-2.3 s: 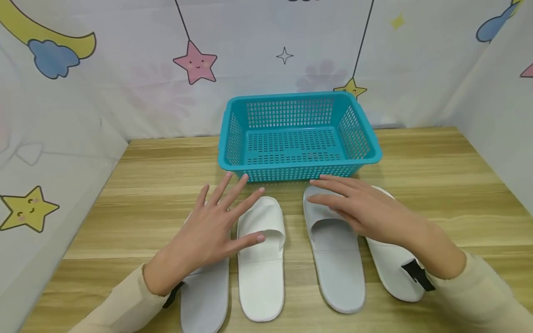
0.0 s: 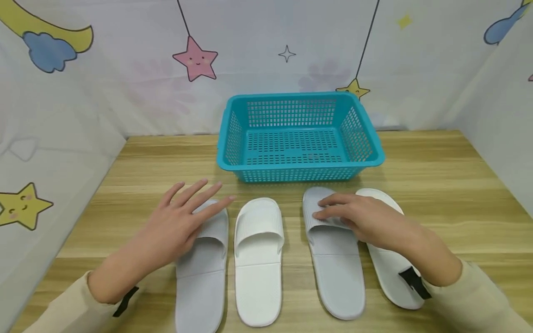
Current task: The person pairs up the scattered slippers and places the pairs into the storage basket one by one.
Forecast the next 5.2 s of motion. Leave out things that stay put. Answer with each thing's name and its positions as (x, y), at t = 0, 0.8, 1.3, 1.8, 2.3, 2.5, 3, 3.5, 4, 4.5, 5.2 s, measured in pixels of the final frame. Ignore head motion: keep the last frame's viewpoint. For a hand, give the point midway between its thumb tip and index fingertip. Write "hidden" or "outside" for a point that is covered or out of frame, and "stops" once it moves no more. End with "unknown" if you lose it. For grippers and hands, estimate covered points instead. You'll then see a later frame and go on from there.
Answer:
light gray slipper: (201, 266) (201, 266) (201, 266) (201, 266) (201, 266) (201, 266) (201, 266) (201, 263) (206, 260) (226, 252) (246, 226)
left hand: (213, 209) (201, 218) (195, 228) (194, 230) (193, 232) (192, 231) (192, 232) (191, 233) (188, 226) (201, 231) (212, 223)

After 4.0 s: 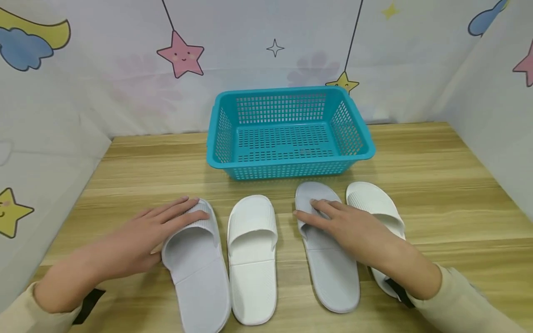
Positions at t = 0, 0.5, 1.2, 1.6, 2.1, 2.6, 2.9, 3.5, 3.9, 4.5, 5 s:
light gray slipper: (197, 263) (217, 253) (234, 226) (236, 223) (239, 224) (238, 224) (238, 225) (237, 228) (238, 227) (234, 224) (231, 222)
light gray slipper: (328, 247) (328, 247) (328, 247) (328, 247) (328, 247) (328, 247) (328, 247) (328, 247) (325, 246) (322, 249) (313, 245)
left hand: (179, 228) (192, 233) (204, 223) (206, 220) (209, 220) (210, 220) (210, 222) (210, 223) (209, 223) (207, 222) (202, 221)
right hand: (312, 219) (313, 220) (317, 220) (319, 218) (327, 218) (321, 219) (321, 218) (317, 217) (321, 215) (325, 212) (324, 221)

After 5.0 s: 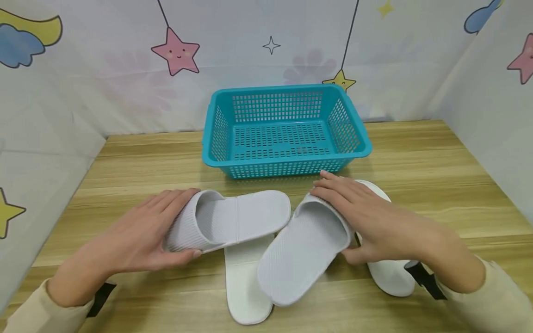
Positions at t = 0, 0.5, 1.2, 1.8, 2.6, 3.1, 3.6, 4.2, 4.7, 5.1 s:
light gray slipper: (227, 221) (228, 221) (228, 227) (225, 228) (221, 232) (221, 235) (223, 236) (226, 235) (234, 235) (240, 238)
light gray slipper: (311, 243) (312, 245) (311, 227) (310, 218) (301, 223) (300, 225) (297, 226) (291, 226) (287, 227) (283, 231)
left hand: (199, 220) (199, 220) (206, 225) (209, 226) (215, 230) (222, 233) (225, 233) (229, 232) (235, 232) (240, 234)
right hand: (321, 220) (326, 226) (329, 214) (327, 209) (316, 213) (315, 215) (312, 217) (306, 216) (299, 220) (291, 225)

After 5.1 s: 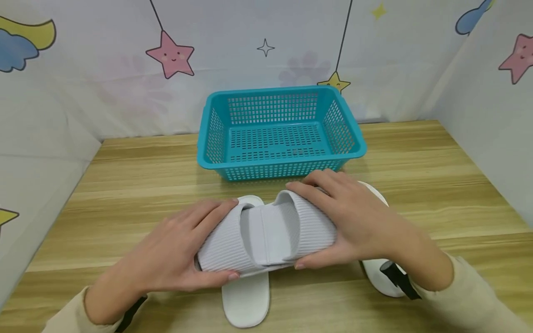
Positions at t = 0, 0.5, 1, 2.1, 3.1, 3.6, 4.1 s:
light gray slipper: (235, 240) (240, 241) (246, 240) (250, 237) (249, 230) (252, 227) (255, 217)
light gray slipper: (278, 232) (274, 234) (274, 233) (274, 230) (274, 223) (280, 219) (284, 208)
left hand: (235, 236) (243, 236) (248, 234) (251, 232) (249, 227) (234, 212) (204, 183)
right hand: (286, 226) (281, 227) (277, 228) (272, 225) (274, 218) (280, 217) (285, 203)

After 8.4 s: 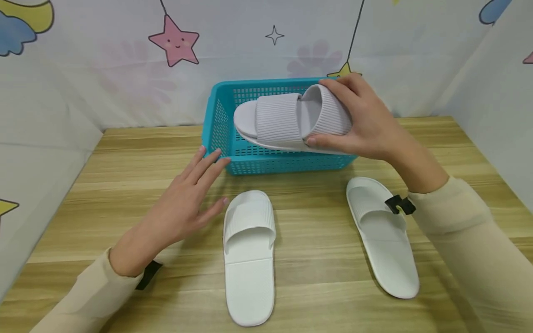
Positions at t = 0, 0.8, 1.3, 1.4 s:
light gray slipper: (281, 122) (275, 116) (273, 111) (273, 112)
light gray slipper: (307, 117) (299, 111) (294, 106) (294, 107)
right hand: (311, 114) (299, 109) (294, 103) (294, 103)

